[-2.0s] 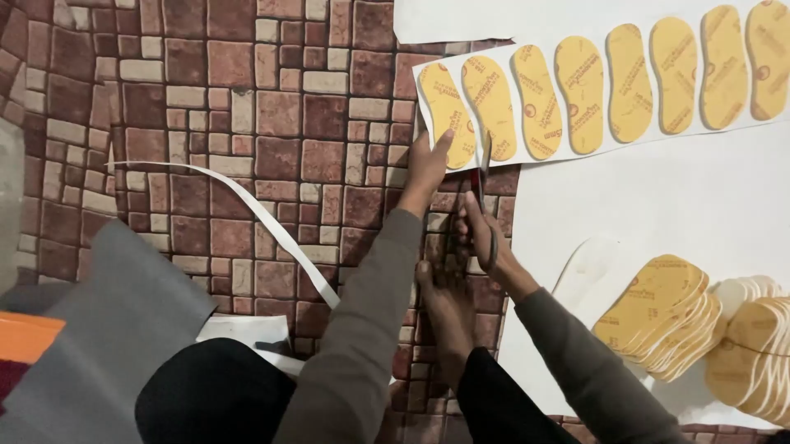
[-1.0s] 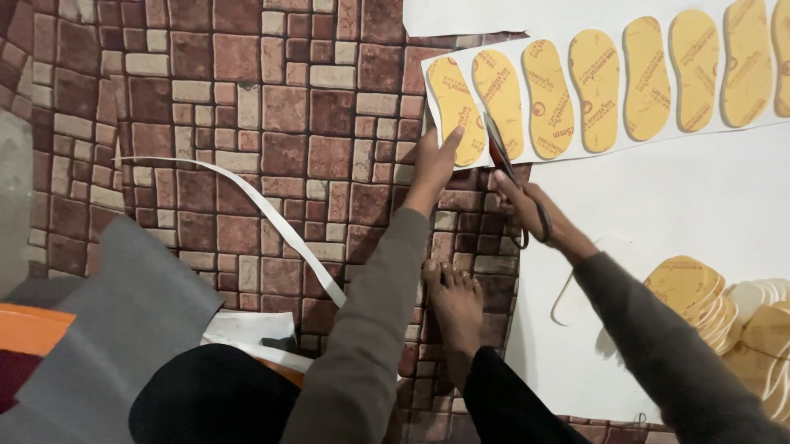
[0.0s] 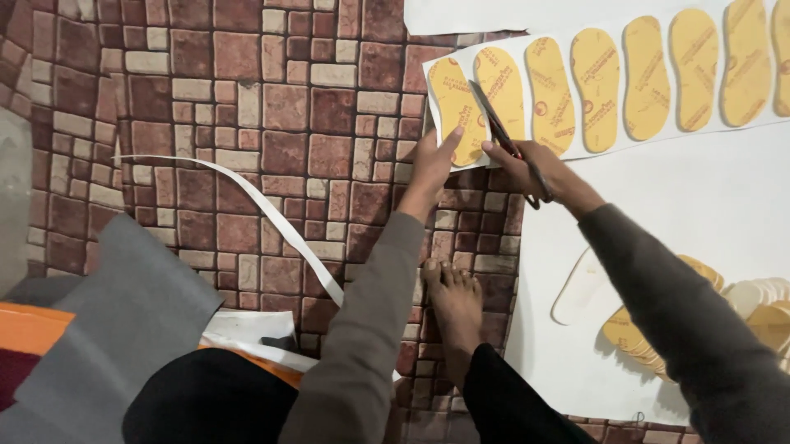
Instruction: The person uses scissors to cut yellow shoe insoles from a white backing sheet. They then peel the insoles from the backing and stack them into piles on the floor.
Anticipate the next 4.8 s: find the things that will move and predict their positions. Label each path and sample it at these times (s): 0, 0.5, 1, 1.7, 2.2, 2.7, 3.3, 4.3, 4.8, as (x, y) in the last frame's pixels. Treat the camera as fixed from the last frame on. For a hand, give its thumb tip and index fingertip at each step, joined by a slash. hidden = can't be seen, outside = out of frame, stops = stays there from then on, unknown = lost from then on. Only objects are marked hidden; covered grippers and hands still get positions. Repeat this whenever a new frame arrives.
scissors with dark handles: (504, 138) (491, 119) (484, 107) (540, 127) (568, 148) (503, 240) (502, 202) (505, 180) (509, 151)
long white backing strip with yellow insoles: (617, 86) (609, 86) (613, 88) (641, 81) (666, 78) (629, 89) stops
yellow insole on white backing piece: hidden hidden (443, 118) (387, 105) stops
left hand: (469, 123)/(468, 135) (462, 120)/(463, 133) (461, 126)/(459, 132) (500, 137)/(484, 136) (529, 124)/(518, 113) (470, 135)/(455, 136) (470, 126)/(458, 128) (472, 121)/(467, 129) (475, 123)/(470, 128)
right hand: (478, 145)/(500, 173) (464, 119)/(485, 162) (458, 102)/(474, 140) (505, 160)/(524, 149) (527, 160)/(554, 135) (483, 247)/(489, 268) (481, 197)/(483, 231) (487, 167)/(484, 202) (495, 149)/(501, 182)

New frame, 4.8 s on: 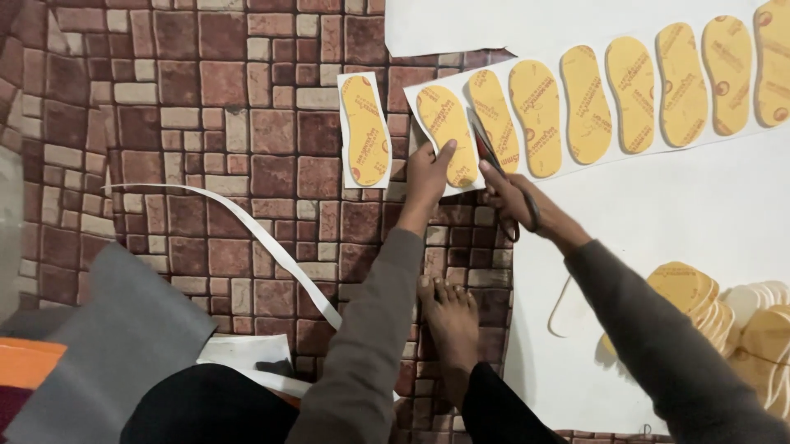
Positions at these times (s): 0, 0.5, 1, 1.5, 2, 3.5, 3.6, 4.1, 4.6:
scissors with dark handles: (495, 165) (489, 134) (483, 118) (498, 135) (550, 154) (507, 201) (510, 197) (511, 179) (507, 170)
long white backing strip with yellow insoles: (609, 100) (609, 100) (626, 98) (630, 95) (624, 97) (598, 103) (599, 102) (593, 103) (591, 102)
yellow insole on white backing piece: hidden (444, 139) (430, 138) (375, 132) stops
left hand: (459, 139)/(455, 144) (458, 141)/(457, 143) (449, 140)/(448, 143) (451, 142)/(419, 120) (487, 138)/(487, 144) (476, 145)/(461, 149) (474, 145)/(461, 149) (470, 147)/(458, 154) (468, 146)/(457, 149)
right hand: (480, 164)/(490, 196) (471, 131)/(491, 163) (466, 110)/(487, 143) (479, 173)/(507, 158) (501, 174)/(538, 142) (491, 192)/(501, 231) (496, 195)/(507, 233) (486, 177)/(510, 212) (483, 172)/(509, 203)

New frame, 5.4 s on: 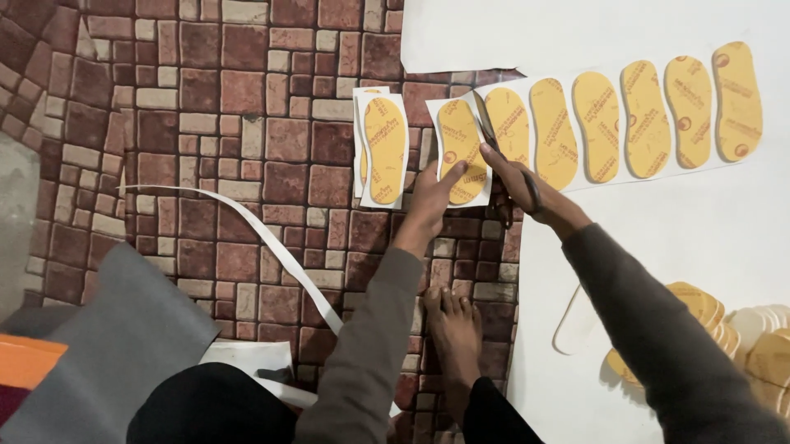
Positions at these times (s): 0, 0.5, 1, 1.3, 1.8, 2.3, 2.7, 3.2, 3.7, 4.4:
scissors with dark handles: (496, 150) (493, 140) (514, 157) (539, 164) (500, 271) (493, 234) (495, 232) (492, 213) (494, 187) (500, 162)
long white backing strip with yellow insoles: (596, 127) (609, 124) (622, 121) (615, 126) (566, 134) stops
yellow insole on white backing piece: (462, 152) (461, 151) (381, 136) (390, 146) stops
left hand: (467, 159)/(464, 162) (467, 160)/(464, 161) (390, 169)/(346, 141) (517, 165)/(486, 166) (467, 158)/(458, 165) (465, 161)/(458, 172) stops
right hand: (477, 148)/(486, 196) (467, 115)/(469, 168) (497, 188)/(523, 180) (506, 182)/(531, 185) (470, 279)/(491, 298) (471, 231)/(478, 262) (479, 231)/(484, 264) (478, 211)/(479, 242) (480, 188)/(482, 221) (485, 157)/(503, 189)

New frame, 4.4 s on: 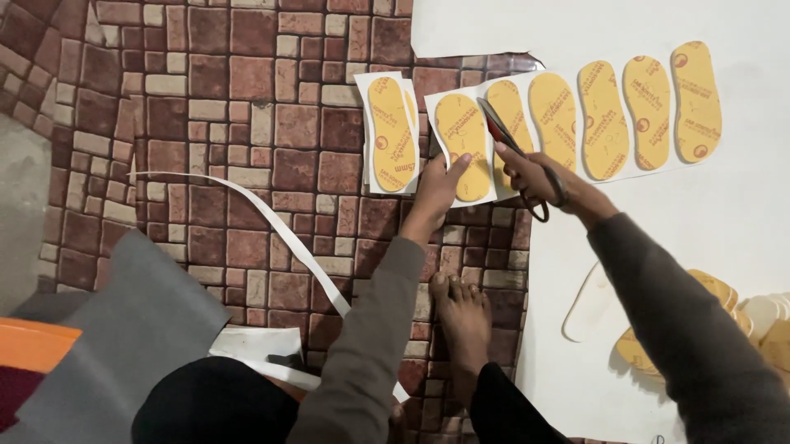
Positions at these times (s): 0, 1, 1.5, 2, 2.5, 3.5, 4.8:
scissors with dark handles: (511, 148) (540, 164) (485, 242) (507, 212) (519, 189) (511, 152) (537, 152)
long white backing strip with yellow insoles: (580, 122) (591, 125) (565, 121) (564, 121) (564, 122) (562, 123) (580, 124)
yellow insole on white backing piece: (463, 147) (402, 121) stops
yellow insole on white backing piece: hidden hidden hidden hidden hidden (471, 138) (390, 132)
left hand: (472, 151)/(472, 159) (525, 158)/(511, 153) (488, 147)/(468, 147) (485, 148)/(469, 153) (488, 150)/(471, 155) (483, 151)/(478, 154) (519, 162)/(486, 158)
right hand: (496, 142)/(513, 176) (500, 188)/(521, 170) (476, 240)/(451, 259) (496, 197)/(487, 238) (509, 187)/(518, 222) (488, 150)/(503, 188) (511, 177)/(530, 177)

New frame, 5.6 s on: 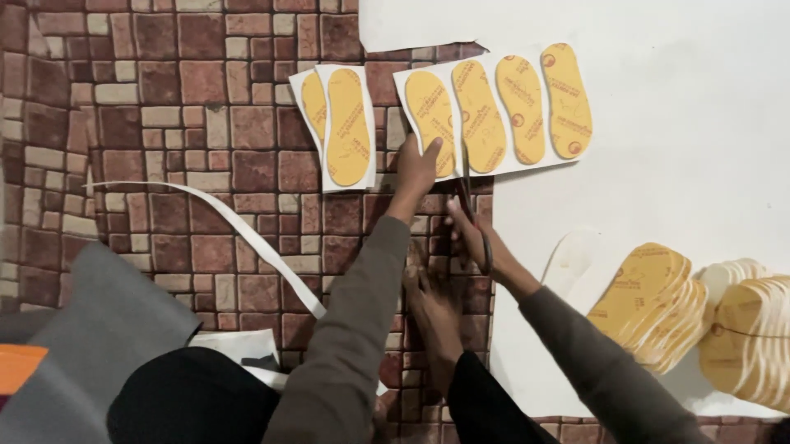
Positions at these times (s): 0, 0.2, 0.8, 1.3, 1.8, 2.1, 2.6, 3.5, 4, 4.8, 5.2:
scissors with dark handles: (469, 205) (469, 200) (467, 182) (469, 164) (474, 152) (473, 138) (473, 128) (464, 122) (475, 127) (479, 240) (473, 209)
long white backing strip with yellow insoles: (499, 113) (500, 114) (497, 117) (497, 115) (498, 117) (497, 116) (503, 113) (511, 111) (510, 109) (476, 118) (478, 122)
yellow insole on white backing piece: hidden hidden hidden hidden hidden hidden (432, 128) (409, 128) (331, 126) stops
left hand: (444, 138)/(434, 144) (445, 138)/(436, 146) (447, 139)/(436, 143) (448, 137)/(438, 143) (447, 137)/(437, 144) (446, 138)/(438, 146) (441, 136)/(435, 142) (422, 144)/(415, 142) (389, 152)/(353, 118) (447, 138)/(440, 144) (450, 150)/(436, 139)
right hand: (447, 202)/(447, 226) (451, 196)/(453, 227) (449, 174)/(452, 211) (456, 152)/(462, 189) (460, 146)/(470, 184) (459, 136)/(469, 170) (458, 121)/(471, 156) (440, 123)/(470, 153) (458, 163)/(485, 158) (453, 246)/(464, 264) (460, 209)/(449, 231)

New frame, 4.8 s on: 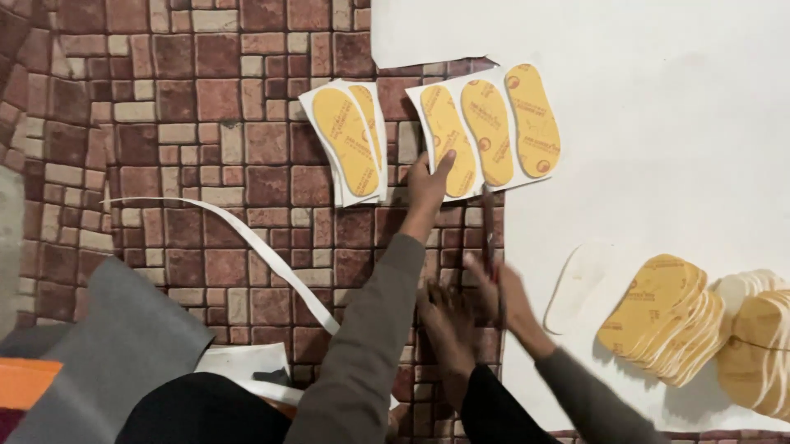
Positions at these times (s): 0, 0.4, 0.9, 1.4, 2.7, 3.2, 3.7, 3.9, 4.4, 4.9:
scissors with dark handles: (491, 253) (485, 222) (488, 221) (490, 212) (489, 188) (481, 173) (475, 161) (472, 158) (477, 158) (487, 160)
long white backing strip with yellow insoles: (488, 132) (490, 136) (490, 139) (487, 143) (487, 143) (488, 142) (486, 142) (486, 141) (505, 143) (503, 143)
yellow insole on white backing piece: hidden hidden hidden hidden hidden hidden (440, 159) (441, 158) (439, 162) (359, 126)
left hand: (459, 151)/(451, 158) (462, 163)/(447, 152) (458, 161)/(449, 162) (457, 163)/(447, 162) (450, 163)/(445, 164) (449, 165)/(445, 166) (447, 170)/(447, 169) (444, 172)/(444, 168) (441, 176)/(439, 170) (384, 164)/(336, 136)
right hand: (466, 260)/(477, 277) (473, 222)/(461, 243) (482, 217)/(479, 251) (482, 209)/(485, 244) (469, 184)/(487, 216) (459, 166)/(476, 201) (449, 146)/(464, 180) (432, 143)/(450, 185) (457, 139)/(469, 183) (471, 197)/(495, 190)

